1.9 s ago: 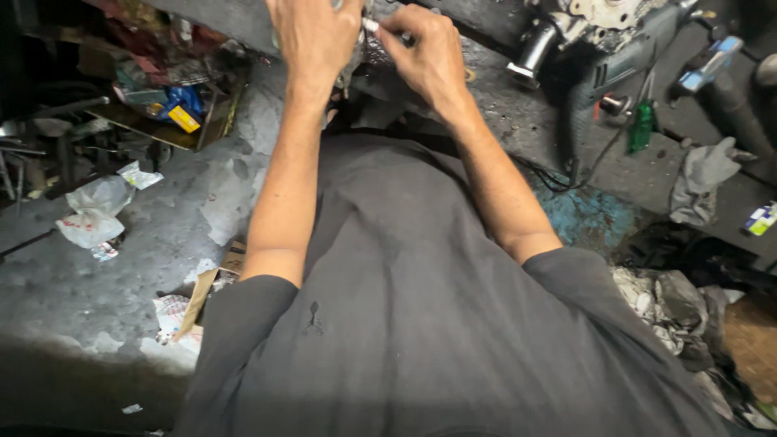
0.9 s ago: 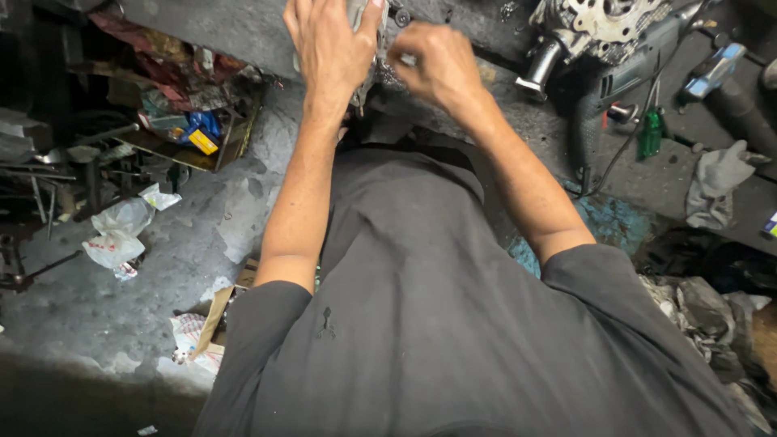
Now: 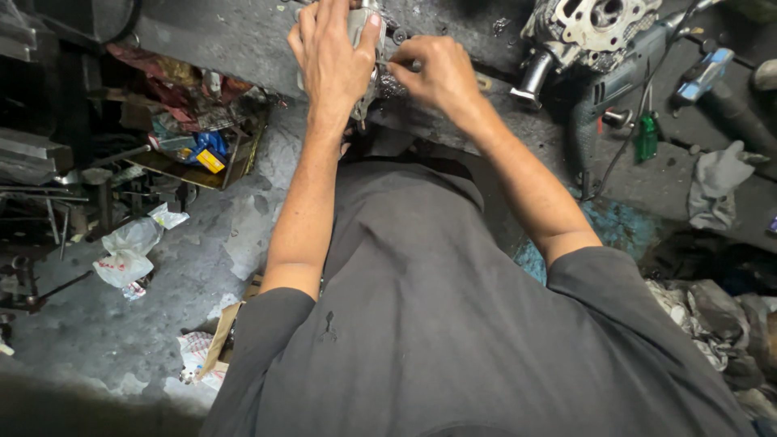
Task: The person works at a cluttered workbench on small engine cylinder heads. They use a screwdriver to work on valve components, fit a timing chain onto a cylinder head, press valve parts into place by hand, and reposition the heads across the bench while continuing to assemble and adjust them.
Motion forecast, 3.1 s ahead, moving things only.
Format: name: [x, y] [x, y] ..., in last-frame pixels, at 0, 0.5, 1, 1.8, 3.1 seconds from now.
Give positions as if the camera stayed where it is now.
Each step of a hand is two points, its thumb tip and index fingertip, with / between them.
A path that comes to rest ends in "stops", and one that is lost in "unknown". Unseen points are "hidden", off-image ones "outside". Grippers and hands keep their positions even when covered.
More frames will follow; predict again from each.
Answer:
left hand: [376, 21]/[357, 1] [371, 16]/outside [372, 17]/[370, 1] [371, 18]/[368, 2] [362, 11]/outside

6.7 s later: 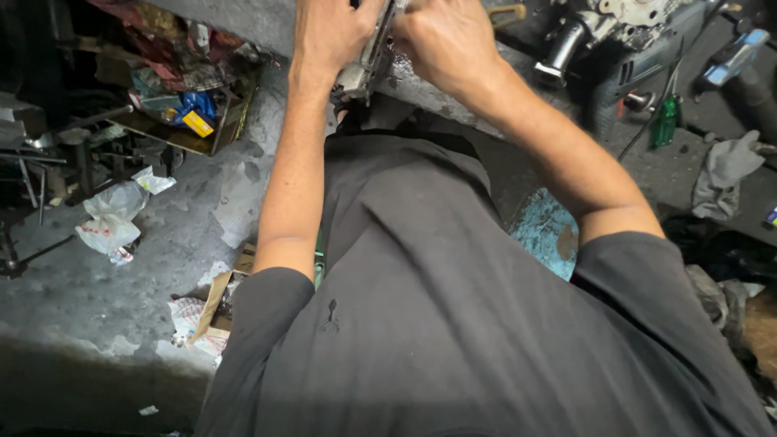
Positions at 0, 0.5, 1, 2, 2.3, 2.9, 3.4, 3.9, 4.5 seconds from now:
slim hand tool with yellow handle: [461, 22] [451, 54] [416, 61] [433, 39] [441, 33] [435, 31] [434, 40] [441, 33] [461, 41]
right hand: [397, 52]/[402, 44] [399, 57]/[400, 45] [401, 56]/[402, 54] [411, 33]/[417, 40] [415, 26]/[421, 28] [409, 28]/[420, 35] [408, 38]/[417, 43] [406, 45]/[415, 37] [400, 53]/[414, 44]

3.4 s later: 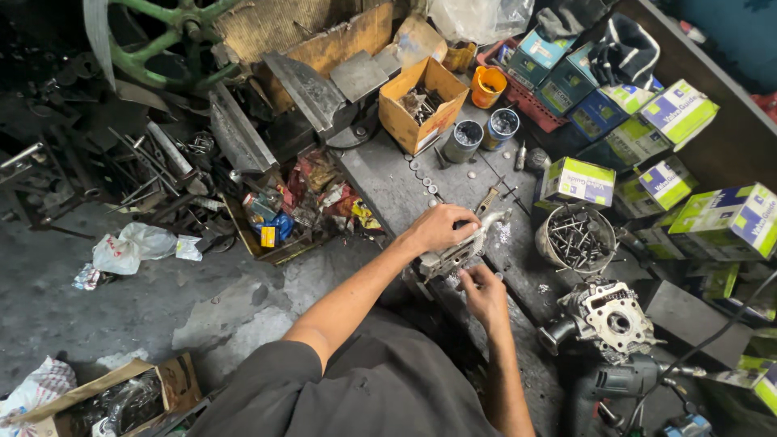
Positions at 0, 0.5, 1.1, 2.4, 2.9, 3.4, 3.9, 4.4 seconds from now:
slim hand tool with yellow handle: [476, 283] [486, 278] [497, 289] [499, 292] [496, 289] [500, 286] [495, 288] [502, 283]
left hand: [475, 227]/[477, 223] [474, 227]/[477, 224] [472, 225]/[475, 223] [468, 236]/[459, 222] [468, 231]/[459, 215] [470, 231]/[466, 217] stops
right hand: [461, 271]/[464, 278] [462, 271]/[468, 272] [456, 272]/[467, 273] [478, 261]/[487, 267] [470, 259]/[476, 261] stops

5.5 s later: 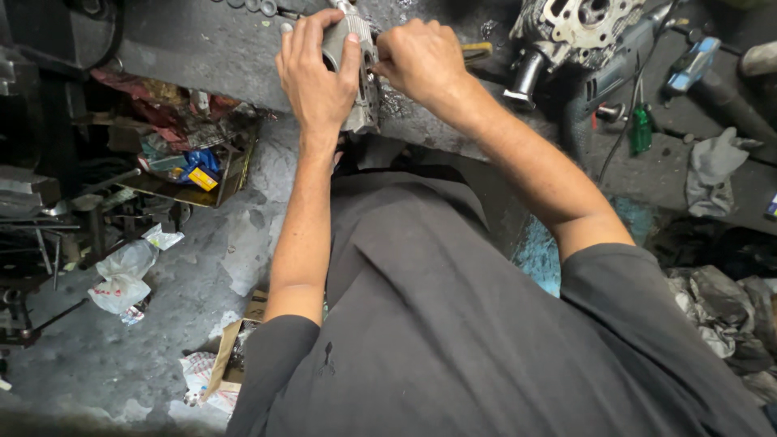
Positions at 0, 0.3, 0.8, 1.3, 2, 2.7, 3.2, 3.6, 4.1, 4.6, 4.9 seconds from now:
silver cylinder head with curved intake pipe: [348, 68] [351, 75] [356, 77] [358, 72] [358, 75] [387, 47] [373, 68] [382, 55] [392, 68] [390, 81] [387, 79]
slim hand tool with yellow handle: [432, 58] [435, 83] [424, 91] [410, 84] [434, 59] [511, 49] [512, 37] [490, 14] [448, 56] [440, 75] [438, 92]
left hand: [352, 38]/[337, 17] [358, 47]/[347, 23] [360, 48]/[349, 27] [367, 51]/[350, 25] [376, 12]/outside outside [299, 113]/[323, 96] [359, 100]/[329, 76] [384, 126]/[354, 102] [380, 136]/[335, 93] [375, 133]/[335, 90]
right hand: [377, 71]/[390, 63] [383, 85]/[394, 77] [381, 86]/[390, 78] [391, 89]/[397, 81] [409, 58]/[414, 58] [512, 13]/outside outside outside [432, 71]/[426, 48] [413, 91]/[413, 82] [413, 94]/[410, 83]

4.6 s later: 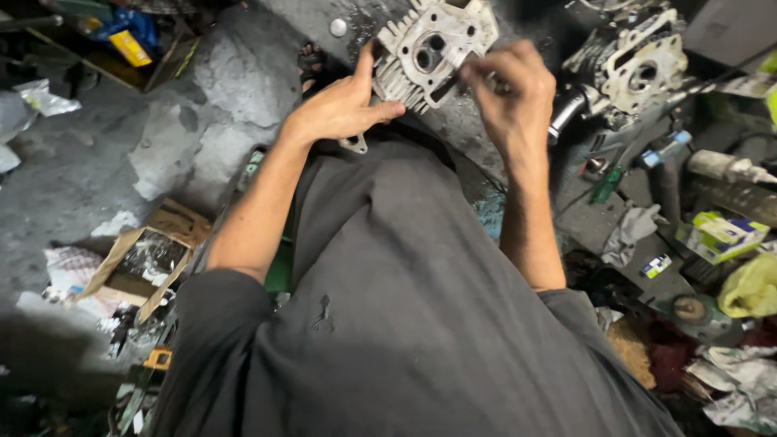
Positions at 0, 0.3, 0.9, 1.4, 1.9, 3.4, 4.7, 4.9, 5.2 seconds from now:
silver cylinder head with curved intake pipe: [431, 52] [429, 49] [412, 39] [415, 39] [403, 33] [398, 26] stops
slim hand tool with yellow handle: [495, 80] [487, 98] [462, 113] [516, 89] [466, 86] [466, 90] [485, 76] [481, 86] [469, 92]
left hand: [399, 108]/[364, 35] [397, 103]/[366, 32] [388, 92]/[359, 17] [383, 84]/[354, 3] [404, 75]/outside [403, 76]/outside stops
right hand: [461, 83]/[466, 75] [461, 87]/[464, 76] [448, 99]/[448, 90] [503, 83]/[511, 70] [432, 66]/[435, 57] [427, 63]/[436, 63] [438, 56]/[443, 52] [445, 54]/[451, 57] [427, 62]/[441, 65]

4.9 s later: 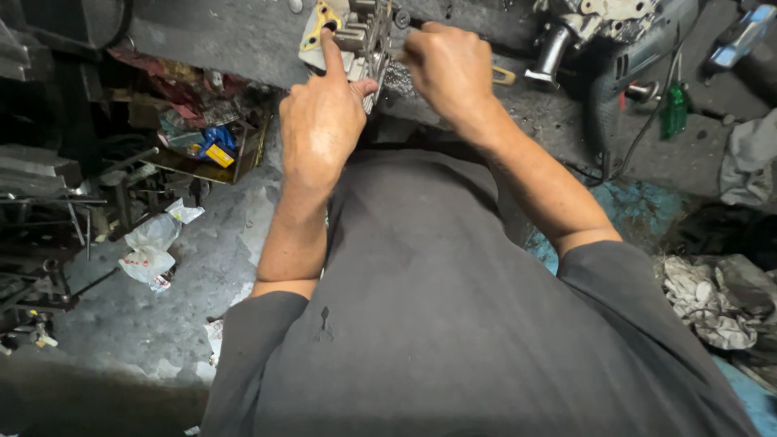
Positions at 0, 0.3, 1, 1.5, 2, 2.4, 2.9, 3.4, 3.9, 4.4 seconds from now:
slim hand tool with yellow handle: [454, 64] [440, 75] [443, 63] [441, 65] [433, 75] [437, 77] [446, 66] [450, 64] [454, 58] [456, 54]
right hand: [407, 52]/[414, 52] [389, 65]/[404, 63] [391, 54]/[399, 46] [388, 57]/[391, 45] [382, 69]/[389, 59] [391, 68]/[397, 53] [396, 69]/[401, 59] [396, 64]/[400, 52] [395, 71]/[396, 58] [395, 60]/[403, 50]

